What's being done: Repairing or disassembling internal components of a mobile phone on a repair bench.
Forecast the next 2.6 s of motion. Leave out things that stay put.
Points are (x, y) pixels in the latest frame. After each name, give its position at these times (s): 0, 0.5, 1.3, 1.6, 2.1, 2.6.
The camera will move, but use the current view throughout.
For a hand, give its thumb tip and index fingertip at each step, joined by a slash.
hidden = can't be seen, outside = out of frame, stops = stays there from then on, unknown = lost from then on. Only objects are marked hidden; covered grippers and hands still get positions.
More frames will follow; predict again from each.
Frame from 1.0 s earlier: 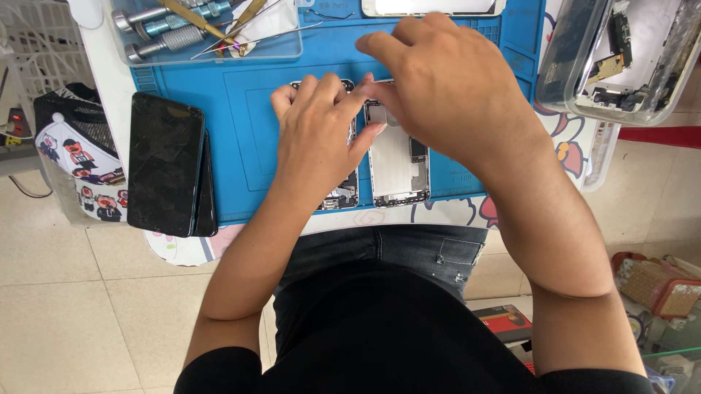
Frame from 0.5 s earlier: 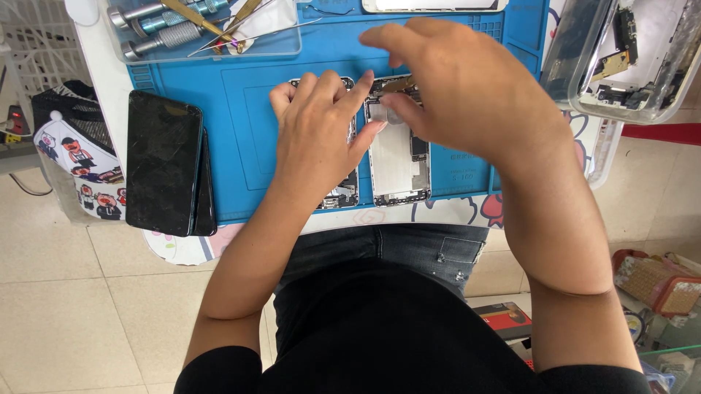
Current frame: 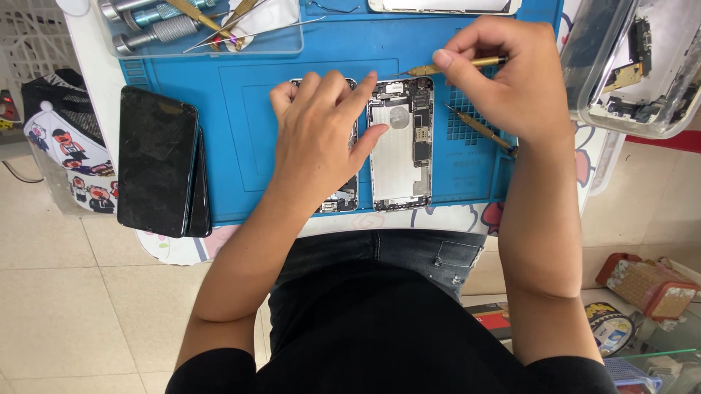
gold precision screwdriver: (455, 66) (458, 52) (435, 56) (437, 55) (444, 52) (459, 43)
tiny silver screw: (400, 74) (399, 53) (380, 53) stops
left hand: (385, 132)/(374, 78) (386, 124)/(372, 73) (401, 125)/(371, 48) (400, 120)/(373, 55) (398, 124)/(372, 55) (384, 105)/(366, 59)
right hand: (447, 58)/(453, 65) (465, 32)/(454, 49) (429, 43)/(426, 49) (439, 38)/(429, 41) (454, 32)/(441, 37) (461, 41)/(451, 39)

